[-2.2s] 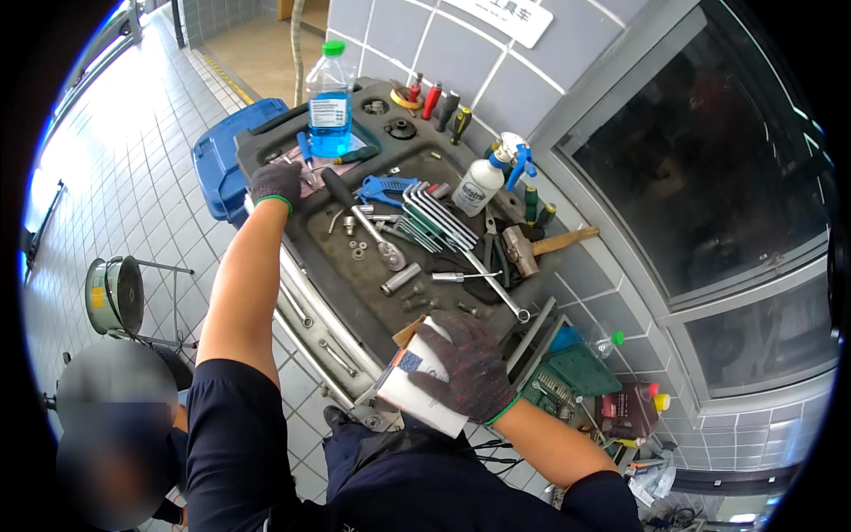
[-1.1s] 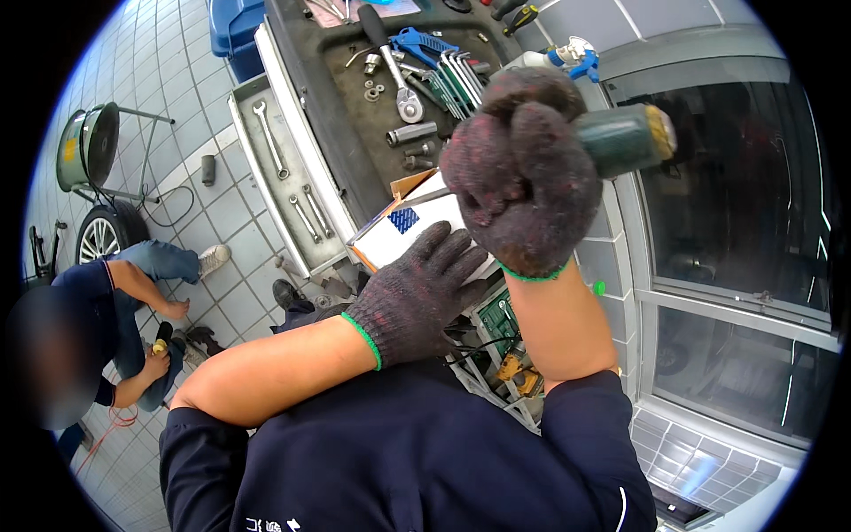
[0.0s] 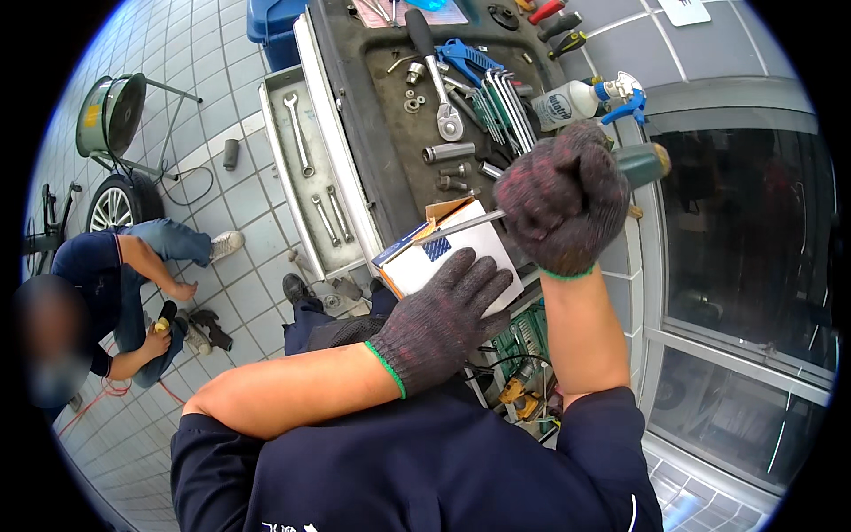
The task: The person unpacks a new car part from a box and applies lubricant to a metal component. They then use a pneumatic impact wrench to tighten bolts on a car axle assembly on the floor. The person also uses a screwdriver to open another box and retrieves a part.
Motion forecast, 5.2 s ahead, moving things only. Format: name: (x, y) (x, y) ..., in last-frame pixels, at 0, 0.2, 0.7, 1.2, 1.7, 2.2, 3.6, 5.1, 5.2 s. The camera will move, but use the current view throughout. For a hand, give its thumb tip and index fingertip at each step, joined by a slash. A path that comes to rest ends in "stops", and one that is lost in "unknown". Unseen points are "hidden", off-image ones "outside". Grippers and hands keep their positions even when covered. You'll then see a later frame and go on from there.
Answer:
green-handled screwdriver: (585, 180) (580, 178) (593, 194) (556, 122) (509, 274) (552, 264) (549, 504) (577, 490) (576, 489)
small white cardboard box: (445, 259) (448, 261) (446, 261) (433, 252) (435, 265) (473, 199) (535, 453) (558, 458) (562, 461)
translucent plastic bag with blue print: hidden hidden hidden hidden hidden (518, 215) (556, 497) (579, 479) (579, 480)
silver metal shock mount: hidden hidden hidden hidden hidden (514, 216) (555, 498) (577, 480) (578, 481)
left hand: (480, 337)/(506, 312) (481, 339)/(504, 316) (479, 337)/(510, 310) (478, 348)/(512, 306) (389, 226)/(382, 214) (465, 189)/(453, 175) (550, 496)/(573, 493) (588, 477)/(586, 468) (587, 479)/(586, 470)
right hand: (607, 151)/(571, 172) (615, 142)/(594, 154) (626, 160)/(588, 154) (562, 83)/(504, 80) (491, 287)/(511, 246) (527, 277)/(518, 263) (548, 506)/(542, 496) (576, 489)/(575, 486) (574, 492)/(575, 487)

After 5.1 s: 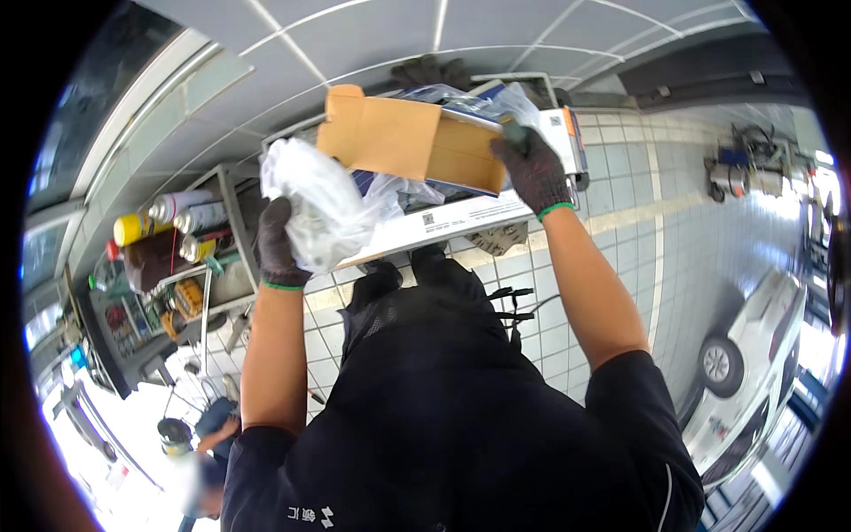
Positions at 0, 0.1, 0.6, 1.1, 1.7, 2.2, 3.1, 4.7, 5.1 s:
green-handled screwdriver: (515, 136) (463, 160) (418, 127) (431, 110) (489, 96) (548, 114) (318, 170) (562, 130) (359, 183)
small white cardboard box: (432, 144) (429, 143) (373, 128) stops
translucent plastic bag with blue print: (319, 202) (330, 199) (376, 191) (401, 168) (442, 130) (452, 143) (410, 157) (456, 153) (424, 168)
silver metal shock mount: (316, 213) (322, 209) (332, 228) (387, 195) (449, 147) (475, 143) hidden (265, 228) (216, 329)
left hand: (275, 200)/(304, 169) (291, 197)/(309, 168) (298, 221)/(308, 186) (347, 169)/(377, 152) (434, 152)/(438, 143) (402, 145)/(396, 152) (418, 176)/(412, 140) (246, 235)/(251, 220) (208, 326)/(214, 308)
right hand: (489, 148)/(507, 135) (450, 179)/(464, 155) (390, 170)/(395, 151) (389, 143)/(387, 131) (452, 113)/(451, 106) (514, 125)/(516, 119) (353, 191)/(354, 175) (527, 122)/(536, 119) (337, 204)/(352, 182)

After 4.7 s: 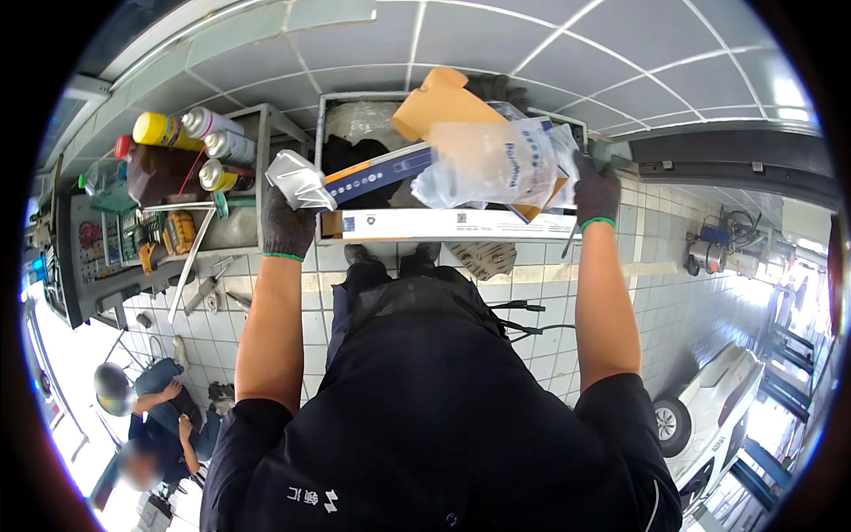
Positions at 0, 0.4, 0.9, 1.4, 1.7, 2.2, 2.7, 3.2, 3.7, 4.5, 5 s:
green-handled screwdriver: (596, 166) (469, 149) (254, 275) (208, 435) (175, 413) (99, 356) (58, 322) hidden hidden hidden hidden
silver metal shock mount: (299, 181) (214, 273) (260, 413) (238, 467) (215, 476) (195, 464) (173, 458) hidden hidden hidden hidden
long blue and white box: (376, 174) (376, 174) (376, 174) (376, 174) (376, 174) (376, 174) (376, 174) (376, 174) (376, 174) (314, 181) (209, 257)
left hand: (277, 181)/(286, 169) (207, 266)/(218, 249) (265, 408)/(256, 392) (234, 474)/(228, 456) (215, 490)/(207, 473) (196, 476)/(189, 465) (169, 463)/(164, 452) (170, 404)/(175, 400) (177, 374)/(177, 363) (213, 257)/(203, 222) (97, 376)/(87, 344)
right hand: (572, 153)/(575, 152) (443, 161)/(451, 149) (251, 295)/(244, 266) (203, 434)/(204, 428) (183, 420)/(173, 407) (105, 364)/(99, 348) (63, 324)/(60, 313) (106, 330)/(99, 321) (380, 225)/(386, 209) (325, 160)/(325, 163) (281, 189)/(252, 190)

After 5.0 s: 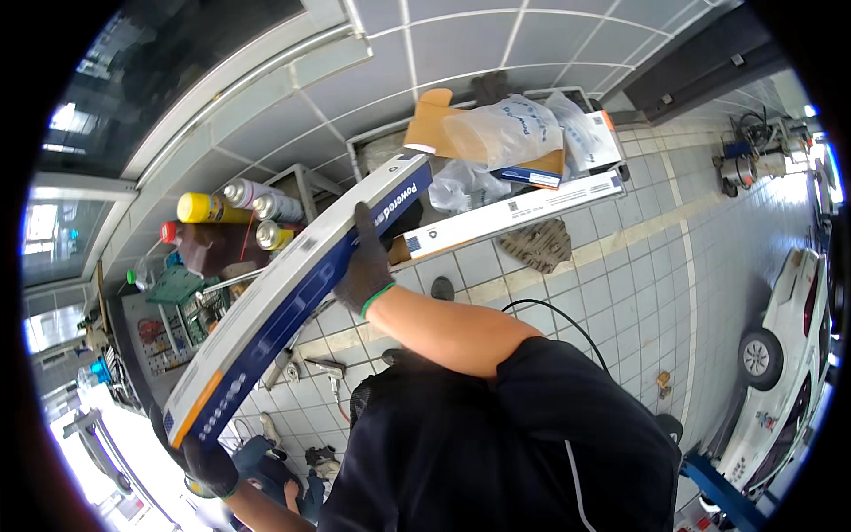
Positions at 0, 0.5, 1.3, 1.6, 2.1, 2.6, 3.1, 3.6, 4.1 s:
long blue and white box: (293, 286) (253, 294) (334, 497) (378, 481) (423, 479) (441, 490) (444, 486) (464, 479) (444, 482)
left hand: (181, 431)/(167, 403) (298, 419)/(297, 403) (267, 524)/(257, 504) (308, 517)/(312, 497) (361, 523)/(353, 516) outside (382, 529)/(375, 506) (384, 527)/(385, 502) (380, 519)/(388, 500)
right hand: (347, 215)/(317, 226) (208, 376)/(203, 333) (353, 495)/(341, 451) (385, 486)/(389, 449) (431, 485)/(428, 457) (461, 494)/(449, 455) (465, 497)/(461, 454) (481, 509)/(468, 454) (464, 506)/(460, 454)

